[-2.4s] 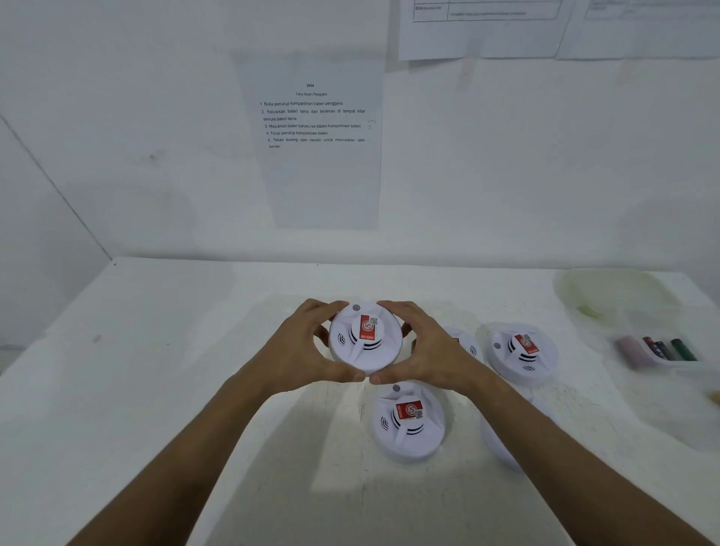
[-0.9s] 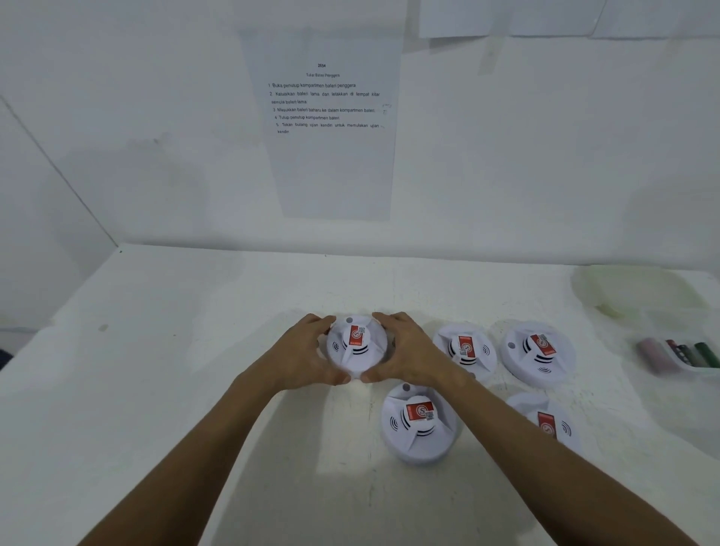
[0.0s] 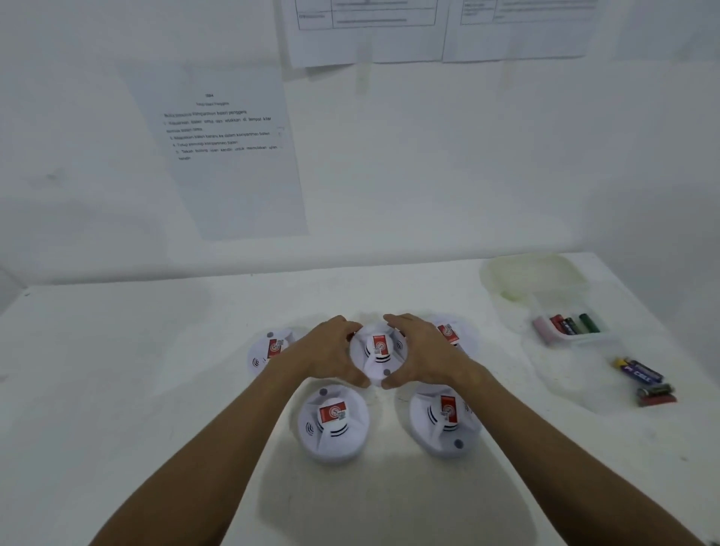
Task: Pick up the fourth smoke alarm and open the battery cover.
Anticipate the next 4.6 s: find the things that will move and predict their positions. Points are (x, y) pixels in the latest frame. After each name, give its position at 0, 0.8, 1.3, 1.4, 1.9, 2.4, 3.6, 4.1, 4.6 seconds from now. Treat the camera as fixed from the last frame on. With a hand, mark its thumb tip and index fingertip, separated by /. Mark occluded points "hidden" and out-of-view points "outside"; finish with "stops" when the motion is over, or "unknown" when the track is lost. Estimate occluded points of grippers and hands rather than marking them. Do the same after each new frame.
white round smoke alarm: (378, 350) (561, 311) (658, 323) (690, 326) outside outside outside outside outside
white plastic battery cover plate: hidden (531, 308) (616, 318) (641, 320) (714, 333) (699, 302) (705, 301) (719, 329) (699, 350)
left hand: (376, 385)/(364, 349) (516, 365)/(491, 270) (601, 362)/(579, 274) (618, 366)/(596, 282) (695, 365)/(659, 301) (652, 312)/(636, 284) (711, 350)/(673, 288) (688, 352)/(667, 294) (703, 388)/(644, 331)
right hand: (380, 385)/(386, 315) (529, 363)/(516, 276) (586, 384)/(574, 275) (613, 384)/(594, 284) (679, 386)/(654, 297) (676, 357)/(656, 280) (670, 367)/(647, 279) (681, 385)/(649, 291) (655, 399)/(627, 310)

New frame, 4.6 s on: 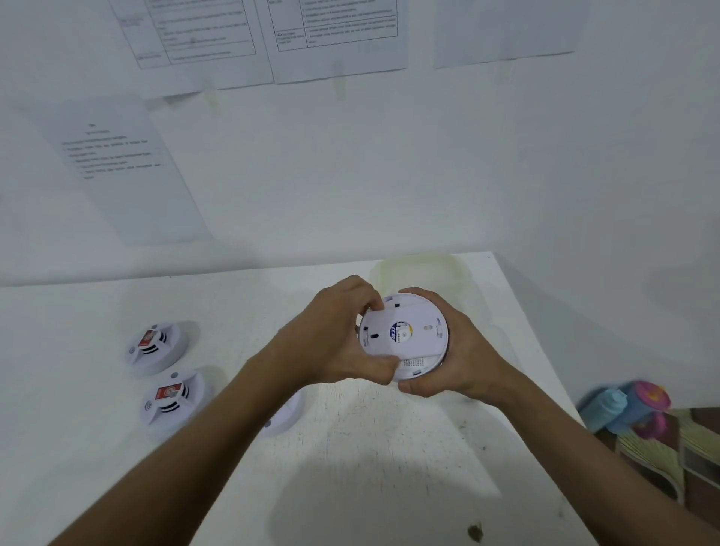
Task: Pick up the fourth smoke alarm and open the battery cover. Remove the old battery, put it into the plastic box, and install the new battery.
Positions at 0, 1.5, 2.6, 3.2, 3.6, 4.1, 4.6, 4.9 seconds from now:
white round smoke alarm: (404, 335) (431, 341) (439, 352) (438, 349) (451, 331) (500, 316) (507, 318) (498, 317)
white plastic battery cover plate: (403, 332) (364, 327) (365, 416) stops
black AA battery: hidden (405, 338) (410, 348) (411, 352) (424, 327) (429, 279) (438, 317) hidden
blue and yellow AA battery: hidden (418, 339) (424, 352) (424, 350) (435, 330) (485, 314) (493, 317) (483, 317)
left hand: (398, 367)/(384, 317) (374, 357)/(348, 335) (421, 367)/(422, 333) (421, 368)/(413, 341) (426, 342)/(433, 337) (426, 279)/(425, 275) (434, 297)/(436, 304) (460, 302)/(464, 285)
right hand: (399, 382)/(397, 300) (428, 389)/(422, 312) (440, 399)/(429, 316) (437, 390)/(423, 315) (444, 372)/(439, 302) (490, 359)/(494, 292) (498, 356)/(502, 293) (489, 356)/(491, 290)

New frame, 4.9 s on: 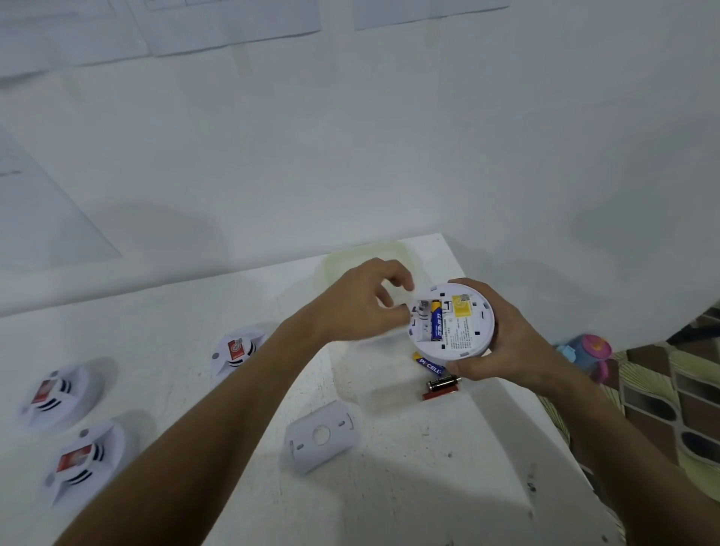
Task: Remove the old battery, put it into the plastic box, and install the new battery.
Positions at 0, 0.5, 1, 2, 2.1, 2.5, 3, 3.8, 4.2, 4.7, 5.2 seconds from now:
white round smoke alarm: (451, 322) (421, 326) (416, 328) (489, 316) (493, 320) (503, 332) (528, 367) (514, 373) (509, 367) (470, 357) (467, 358)
blue and yellow AA battery: (436, 321) (408, 326) (400, 330) (399, 308) (409, 311) (414, 314) (420, 312) stops
blue and yellow AA battery: (429, 365) (429, 365) (429, 365) (429, 365) (429, 365) (429, 365) (429, 367) (427, 370) (418, 332) (439, 346) (436, 350)
left hand: (410, 309)/(412, 288) (414, 364)/(409, 303) (410, 367)/(403, 304) (406, 285)/(393, 286) (413, 291)/(399, 292) (410, 298)/(400, 296) (433, 366)/(429, 351) (421, 365)/(416, 365) (419, 337)/(412, 336) (448, 358)/(439, 346) (449, 377)/(434, 313)
right hand: (446, 369)/(442, 290) (415, 367)/(412, 291) (409, 369)/(406, 293) (484, 361)/(484, 286) (486, 366)/(487, 290) (498, 380)/(497, 303) (520, 418)/(522, 331) (509, 426)/(509, 340) (502, 419)/(506, 331) (462, 407)/(462, 316) (466, 407)/(458, 318)

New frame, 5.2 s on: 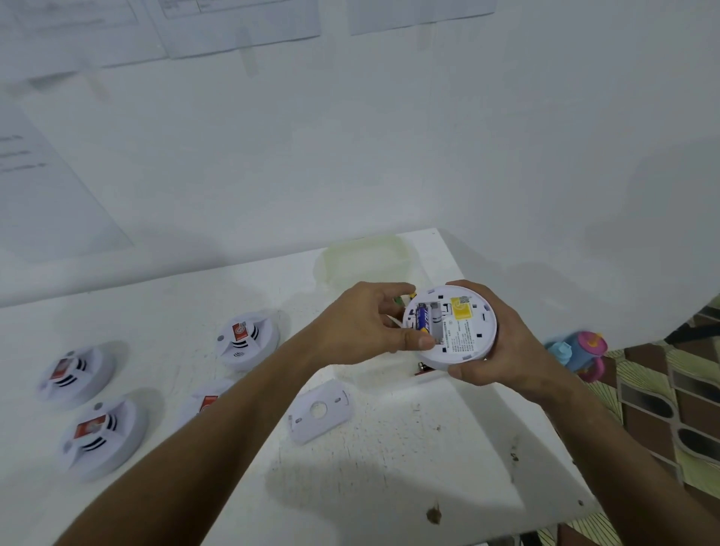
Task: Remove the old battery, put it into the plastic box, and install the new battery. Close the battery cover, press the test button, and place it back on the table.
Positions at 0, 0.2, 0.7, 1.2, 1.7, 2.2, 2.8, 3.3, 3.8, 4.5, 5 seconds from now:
white round smoke alarm: (450, 325) (446, 324) (500, 336) (517, 349) (463, 336) (396, 346) (361, 345) (395, 340) (405, 361) (366, 353) (359, 360)
white plastic battery cover plate: (319, 411) (319, 411) (319, 411) (319, 411) (319, 411) (319, 411) (319, 411) (319, 411) (318, 406) (363, 345) (358, 353)
blue and yellow AA battery: (423, 321) (419, 319) (473, 331) (489, 343) (434, 333) (367, 347) (333, 350) (366, 345) (377, 364) hidden hidden
black AA battery: (431, 344) (431, 344) (431, 344) (432, 346) (423, 305) (382, 335) (347, 346) (381, 340) (391, 359) hidden hidden
left hand: (434, 342)/(422, 290) (429, 339)/(420, 302) (417, 335)/(425, 320) (421, 338)/(421, 343) (418, 310)/(423, 302) (386, 339)/(384, 310) (346, 385)/(352, 321) (323, 427)/(310, 358) (322, 434)/(297, 421) (368, 377)/(367, 318) (362, 380)/(359, 321)
right hand: (448, 368)/(442, 291) (444, 367)/(435, 288) (496, 380)/(492, 305) (513, 395)/(511, 320) (459, 380)/(456, 301) (398, 394)/(384, 310) (365, 390)/(351, 308) (400, 393)/(381, 311) (412, 412)/(394, 327) (370, 401)/(355, 312) (358, 401)/(343, 321)

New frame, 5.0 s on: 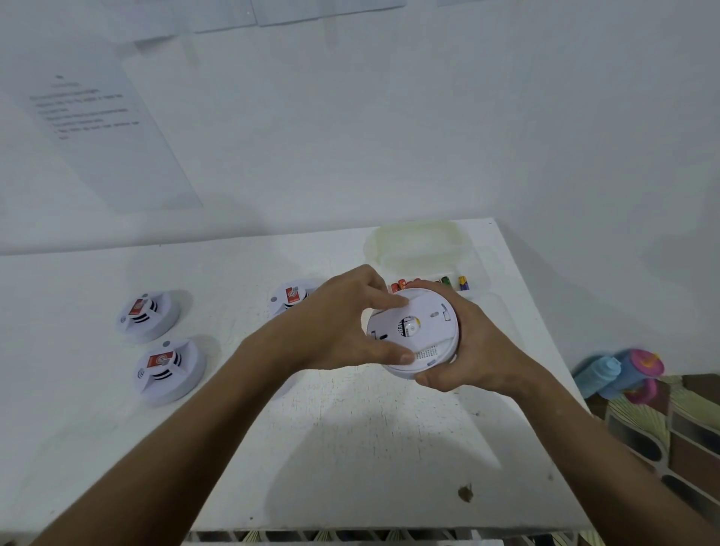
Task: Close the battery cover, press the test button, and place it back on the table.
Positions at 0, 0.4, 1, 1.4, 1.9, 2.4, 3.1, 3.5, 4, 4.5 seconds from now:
white round smoke alarm: (413, 332) (413, 332) (418, 337) (422, 329) (407, 335) (412, 324) (340, 337) (249, 329) (175, 323) (159, 315)
left hand: (416, 351)/(415, 295) (424, 347)/(411, 296) (413, 372)/(418, 314) (410, 359)/(412, 292) (389, 363)/(394, 292) (400, 377)/(395, 286) (335, 384)/(334, 298) (234, 380)/(241, 296) (152, 368)/(174, 292) (134, 359)/(156, 273)
right hand: (408, 371)/(400, 293) (408, 371)/(401, 290) (417, 381)/(402, 302) (422, 369)/(414, 288) (412, 390)/(402, 285) (414, 375)/(416, 284) (350, 387)/(335, 295) (260, 377)/(249, 286) (179, 370)/(183, 284) (153, 357)/(176, 277)

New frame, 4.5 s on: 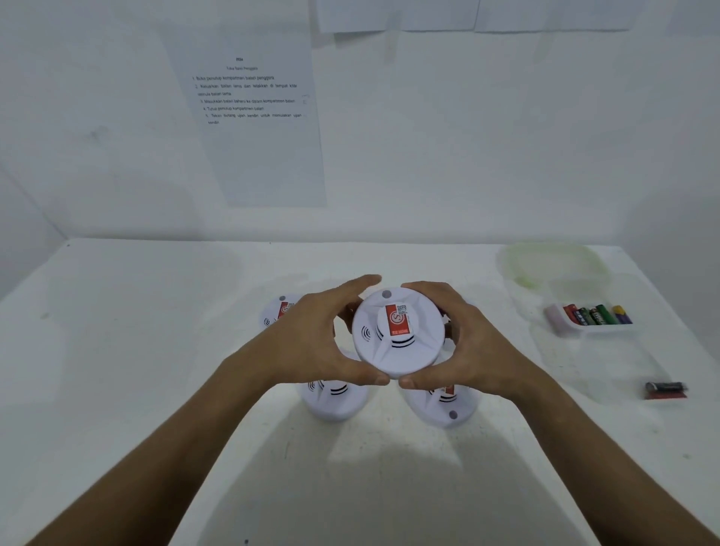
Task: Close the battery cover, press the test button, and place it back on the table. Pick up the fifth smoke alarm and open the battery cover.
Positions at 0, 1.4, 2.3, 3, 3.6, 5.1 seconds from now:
white round smoke alarm: (398, 331) (359, 328) (376, 294) (374, 301) (374, 302) (461, 297)
white round smoke alarm: (453, 317) (453, 317) (453, 317) (453, 317) (453, 317) (507, 310)
left hand: (388, 380)/(387, 284) (363, 371)/(368, 291) (377, 339)/(379, 276) (368, 335)/(362, 301) (369, 341)/(361, 308) (506, 331)/(495, 270)
right hand: (399, 378)/(400, 290) (375, 372)/(384, 284) (385, 339)/(392, 268) (380, 344)/(384, 289) (377, 345)/(382, 303) (519, 349)/(501, 267)

